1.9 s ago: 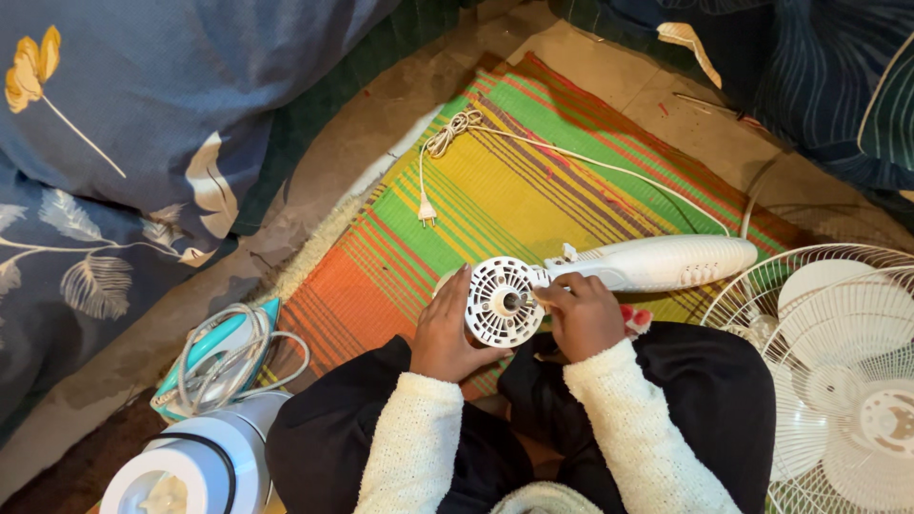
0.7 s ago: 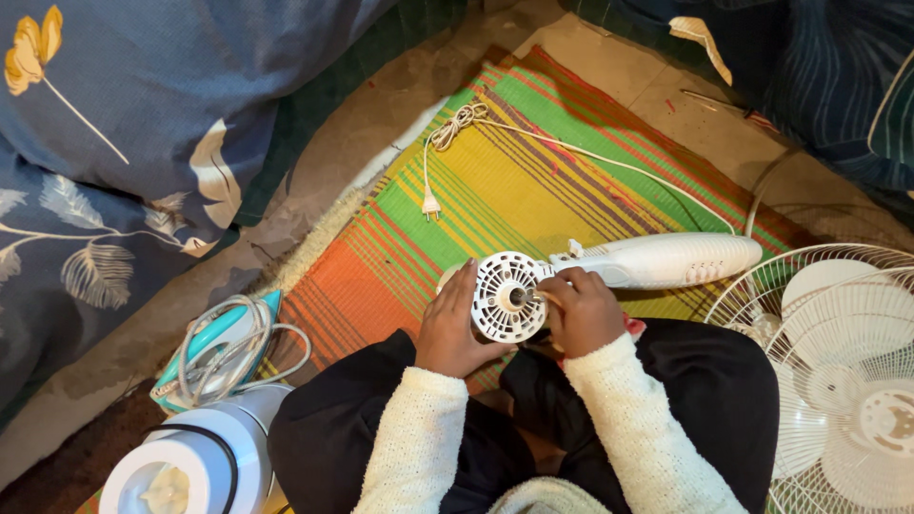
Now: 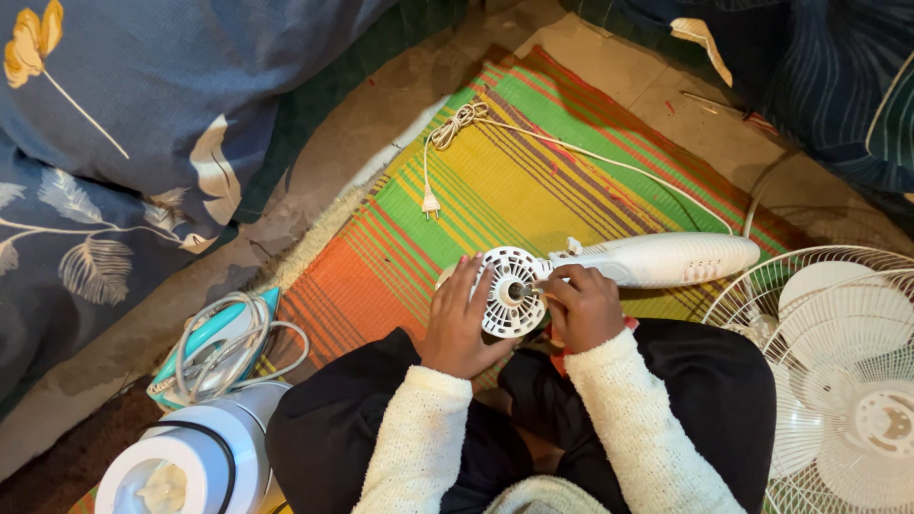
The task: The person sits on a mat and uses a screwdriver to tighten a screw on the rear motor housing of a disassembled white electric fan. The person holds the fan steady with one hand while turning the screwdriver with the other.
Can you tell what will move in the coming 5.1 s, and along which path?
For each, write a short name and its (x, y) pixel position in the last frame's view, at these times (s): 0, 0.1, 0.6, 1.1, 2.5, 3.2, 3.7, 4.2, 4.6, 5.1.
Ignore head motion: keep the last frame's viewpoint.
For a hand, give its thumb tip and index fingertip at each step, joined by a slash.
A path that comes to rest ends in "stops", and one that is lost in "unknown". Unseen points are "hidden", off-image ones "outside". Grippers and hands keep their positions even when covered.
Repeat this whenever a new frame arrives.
small screwdriver: (540, 290) (540, 288) (534, 313) (531, 326) (535, 342) (537, 331) (539, 326) (525, 327) (505, 331) (448, 302)
red and white cloth: (563, 357) (561, 357) (543, 357) (546, 368) (611, 341) (549, 373) (531, 363) (523, 362) (512, 352) (466, 357)
left hand: (515, 335)/(491, 266) (517, 333)/(504, 273) (519, 336)/(500, 266) (523, 338)/(484, 260) (523, 340)/(480, 258) (524, 336)/(486, 262) (519, 330)/(481, 278) (510, 325)/(500, 307) (486, 312)/(485, 292) (439, 302)/(435, 288)
right hand: (550, 298)/(541, 287) (547, 293)/(539, 283) (526, 316)/(531, 302) (521, 322)/(519, 315) (527, 344)/(520, 335) (530, 333)/(521, 320) (524, 324)/(531, 315) (515, 322)/(513, 308) (512, 352)/(510, 293) (500, 337)/(500, 322)

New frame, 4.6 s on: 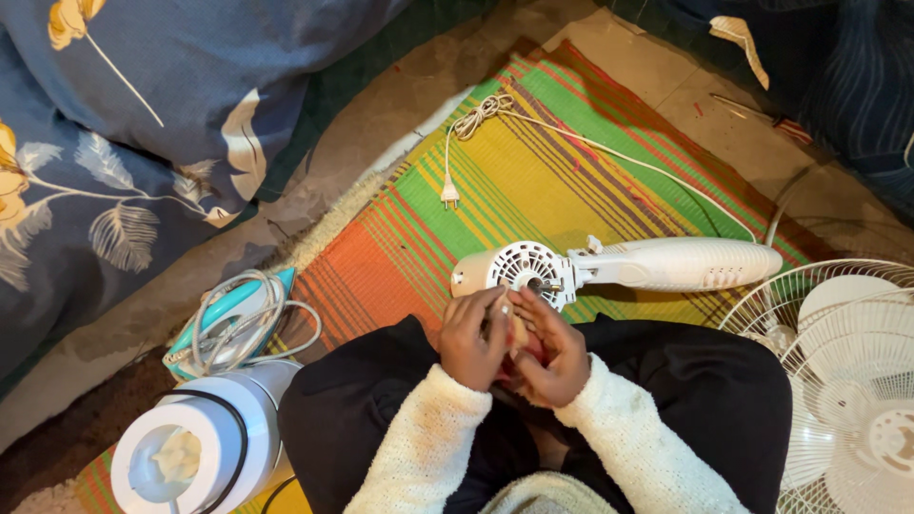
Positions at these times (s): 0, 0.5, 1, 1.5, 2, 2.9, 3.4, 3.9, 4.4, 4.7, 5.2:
small screwdriver: (517, 328) (461, 295) (438, 260) (433, 277) (434, 287) (440, 275) (437, 275) (432, 279) (429, 281) (435, 278) (429, 288)
red and white cloth: (523, 350) (476, 351) (431, 302) (424, 314) (425, 321) (426, 311) stops
left hand: (499, 308)/(499, 288) (452, 295)/(449, 280) (509, 308)/(515, 295) (509, 312)/(513, 304) (499, 314)/(508, 302) (511, 306)/(513, 283) (504, 302)/(488, 270) (493, 303)/(471, 271) (488, 306)/(473, 278) (492, 292)/(476, 264) (498, 300)/(480, 292)
right hand: (522, 350)/(524, 290) (511, 334)/(512, 319) (512, 337)/(515, 320) (511, 338)/(516, 326) (508, 340)/(509, 325) stops

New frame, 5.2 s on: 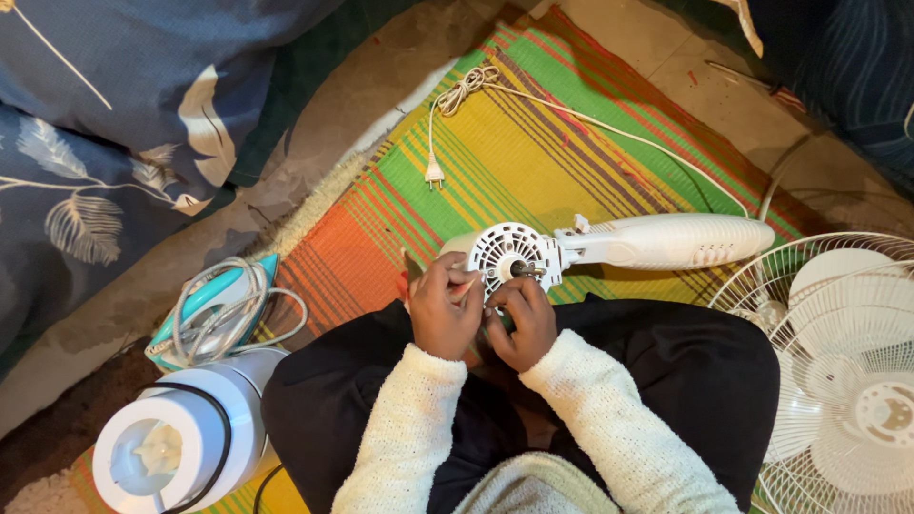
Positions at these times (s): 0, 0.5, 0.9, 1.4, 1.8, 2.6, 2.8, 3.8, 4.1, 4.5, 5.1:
small screwdriver: (411, 266) (428, 280) (457, 270) (459, 290) (460, 302) (482, 307) (485, 308) (494, 312) (524, 319) (521, 321) (535, 311)
red and white cloth: (406, 290) (473, 356) (468, 337) (476, 347) (481, 358) (473, 344) (478, 349) (487, 345) (506, 355) (507, 351) (513, 341)
left hand: (483, 275)/(464, 268) (483, 290)/(469, 264) (471, 261)/(451, 237) (476, 282)/(458, 256) (485, 290)/(460, 259) (477, 274)/(461, 254) (474, 274)/(460, 254) (475, 275)/(458, 249) (477, 275)/(461, 250) (476, 272)/(464, 252) (495, 302)/(460, 247)
right hand: (493, 313)/(494, 303) (494, 312)/(494, 301) (490, 310)/(492, 303) (492, 309)/(494, 300) (495, 317)/(495, 303) (492, 326)/(482, 295) (492, 329)/(481, 295) (500, 333)/(485, 299) (524, 342)/(508, 307) (526, 340)/(519, 304) (534, 323)/(522, 302)

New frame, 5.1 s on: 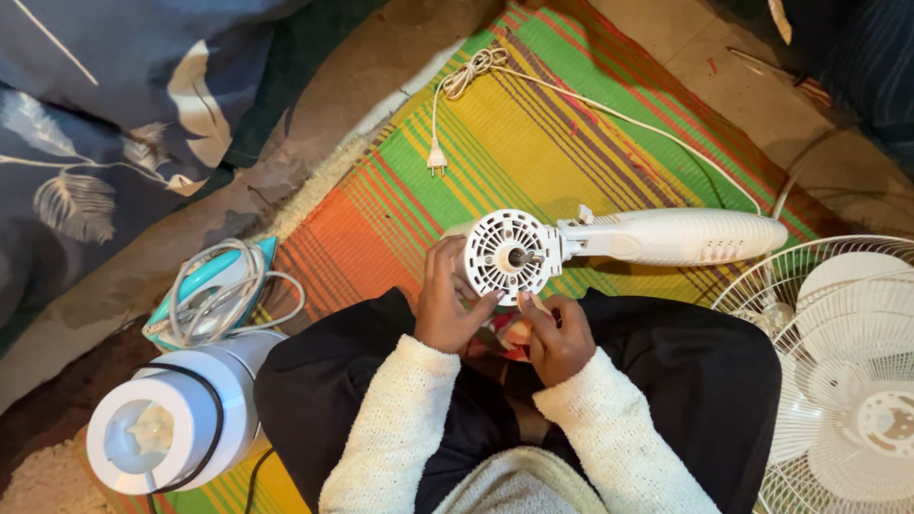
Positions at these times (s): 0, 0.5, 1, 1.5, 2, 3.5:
small screwdriver: (537, 306) (547, 293) (536, 297) (557, 279) (548, 289) (551, 300)
red and white cloth: (514, 336) (528, 325) (517, 340) (528, 330) (525, 335) (536, 338)
right hand: (536, 318)/(524, 296) (560, 305)/(547, 281) (534, 299)/(533, 283) (543, 274)/(553, 273) (534, 283)/(541, 280) (534, 296)/(542, 292)

